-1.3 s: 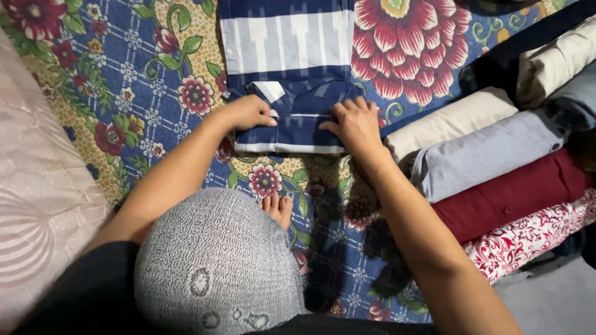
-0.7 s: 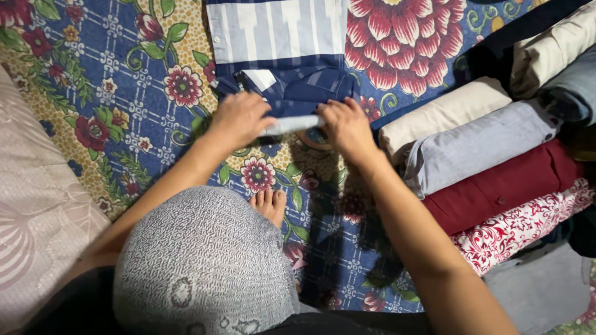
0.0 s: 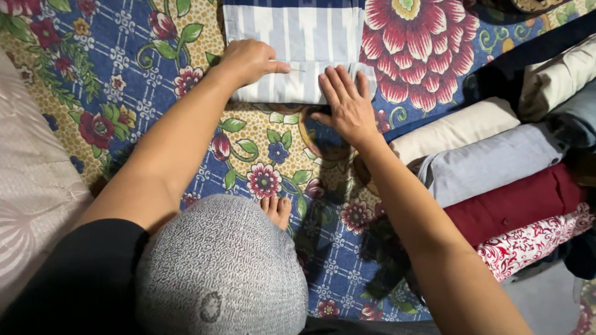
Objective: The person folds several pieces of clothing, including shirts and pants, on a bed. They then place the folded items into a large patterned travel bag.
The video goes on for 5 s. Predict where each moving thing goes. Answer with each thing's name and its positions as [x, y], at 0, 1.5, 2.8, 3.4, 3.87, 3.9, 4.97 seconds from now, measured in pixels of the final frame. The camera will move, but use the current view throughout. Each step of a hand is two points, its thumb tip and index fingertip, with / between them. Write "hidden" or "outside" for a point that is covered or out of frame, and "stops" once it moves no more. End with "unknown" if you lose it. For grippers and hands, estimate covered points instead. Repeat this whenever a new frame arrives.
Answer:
blue and white striped shirt: [296, 61] [298, 103] [572, 258] outside outside outside outside
grey button-up shirt: [545, 300] [545, 300] [545, 300] [545, 300] [545, 300] [545, 300] outside
left hand: [288, 69]/[265, 67] [280, 140]/[296, 101] outside [545, 318]/[583, 316] outside outside outside
right hand: [313, 116]/[324, 75] [310, 127]/[325, 103] [515, 237]/[499, 204] outside outside/[527, 334] outside/[526, 332] outside

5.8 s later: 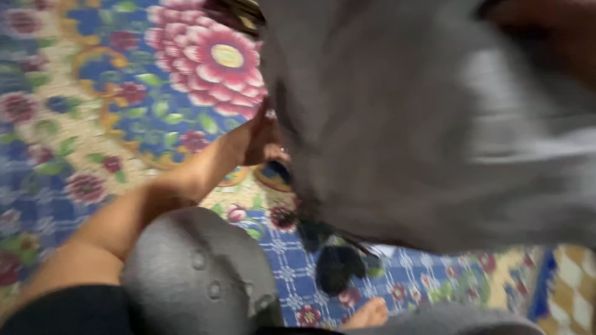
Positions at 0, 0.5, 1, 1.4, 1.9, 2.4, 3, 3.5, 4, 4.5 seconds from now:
grey button-up shirt: [419, 130] [137, 153] [140, 168] [153, 174] [167, 182] [110, 171] [113, 174] [125, 177] [153, 183] [167, 178]
left hand: [267, 101]/[292, 121] [88, 133]/[72, 123] [192, 176]/[185, 169] [270, 236]/[274, 219] [268, 246]/[284, 208] [166, 211]/[169, 168] [185, 187]/[152, 175] [238, 219]/[235, 214] [112, 187]/[97, 193] [133, 183]/[138, 182]
right hand: [448, 26]/[442, 15] [229, 175]/[221, 153] [228, 156]/[227, 126] [280, 169]/[254, 168] [296, 185]/[272, 199] [204, 133]/[178, 128] [208, 172]/[183, 148] [231, 176]/[218, 172] [204, 175]/[174, 171] [193, 183]/[158, 171]

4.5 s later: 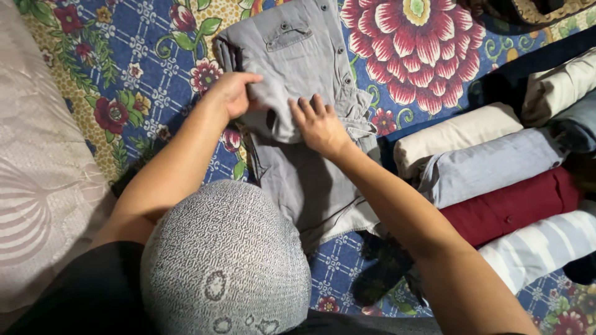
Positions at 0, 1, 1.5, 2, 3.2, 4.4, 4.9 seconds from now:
grey button-up shirt: [300, 116] [309, 151] [295, 160] [280, 131] [285, 76] [292, 84] [293, 100]
left hand: [259, 76]/[262, 78] [246, 80]/[259, 79] [235, 111]/[225, 89] [251, 111]/[243, 97] [277, 106]/[273, 101] [281, 120]/[278, 102] [261, 122]/[265, 113]
right hand: [301, 128]/[291, 94] [331, 229]/[319, 202] [298, 101]/[287, 66] [309, 80]/[317, 81] [315, 122]/[302, 96] [306, 127]/[300, 96] [300, 149]/[298, 103]

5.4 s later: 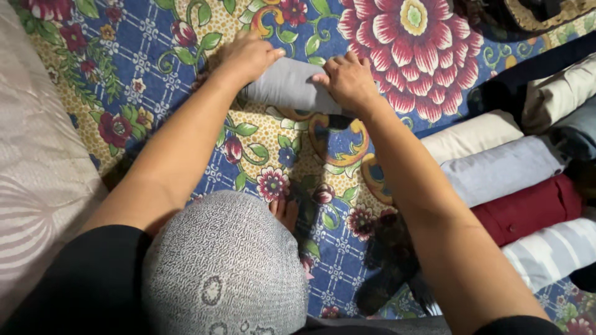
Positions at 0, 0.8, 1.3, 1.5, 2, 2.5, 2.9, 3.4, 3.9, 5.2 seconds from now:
grey button-up shirt: [293, 86] [338, 108] outside outside outside outside outside stops
left hand: [283, 58]/[269, 50] [324, 62]/[304, 38] unknown
right hand: [312, 81]/[325, 66] [341, 128]/[355, 84] [595, 280]/[589, 245] outside outside/[588, 235] outside outside [481, 295]/[500, 278] [512, 285]/[540, 270] [522, 261]/[530, 256]

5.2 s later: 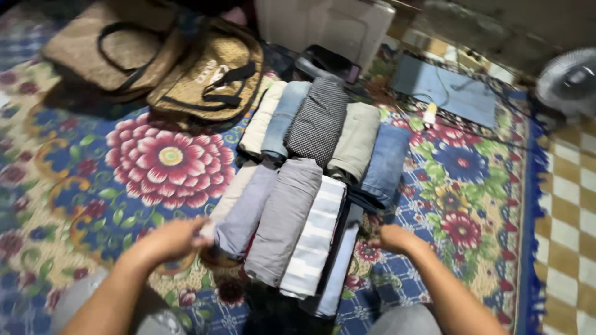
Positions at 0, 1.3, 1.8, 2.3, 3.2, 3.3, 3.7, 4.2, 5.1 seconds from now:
gold patterned Gucci travel bag: [210, 76] [210, 76] [222, 72] [229, 69] [220, 59] [214, 52] [164, 37] [143, 67] [132, 60]
left hand: [210, 244]/[211, 222] [246, 126]/[241, 116] [258, 118]/[254, 120] [253, 88]/[252, 94] [236, 90]/[239, 98] [234, 85]/[237, 93] [192, 63]/[199, 69] [178, 57]/[194, 74] [165, 39]/[169, 44]
right hand: [367, 243]/[375, 233] [384, 203]/[397, 198] [187, 206]/[215, 181] [190, 228]/[223, 198] [251, 158]/[250, 170] [264, 141]/[257, 149] [239, 88]/[244, 83] [223, 133]/[235, 121] [247, 112]/[260, 119]

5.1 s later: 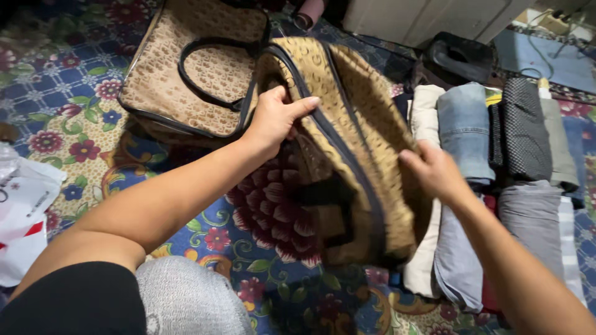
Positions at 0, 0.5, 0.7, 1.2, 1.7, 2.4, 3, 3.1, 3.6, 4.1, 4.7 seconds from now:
gold patterned Gucci travel bag: [346, 154] [331, 165] [331, 167] [337, 178] [315, 208] [345, 221] [330, 225] [328, 228] [311, 228] [324, 191] [340, 201]
left hand: [315, 103]/[309, 105] [289, 117]/[285, 108] [291, 129]/[282, 114] [289, 144]/[287, 139] [288, 125]/[269, 113] [300, 153]/[282, 150] [282, 169]/[265, 163] [280, 174]/[260, 166] [272, 127]/[265, 130] [286, 74]/[287, 75] [352, 103]/[367, 105]
right hand: [402, 157]/[412, 159] [381, 184]/[383, 184] [385, 181]/[392, 177] [381, 186]/[377, 172] [361, 229]/[349, 212] [306, 113]/[305, 107] [283, 127]/[290, 123] [286, 128]/[294, 124] [280, 129]/[283, 128] [367, 179]/[359, 171] [372, 108]/[379, 108]

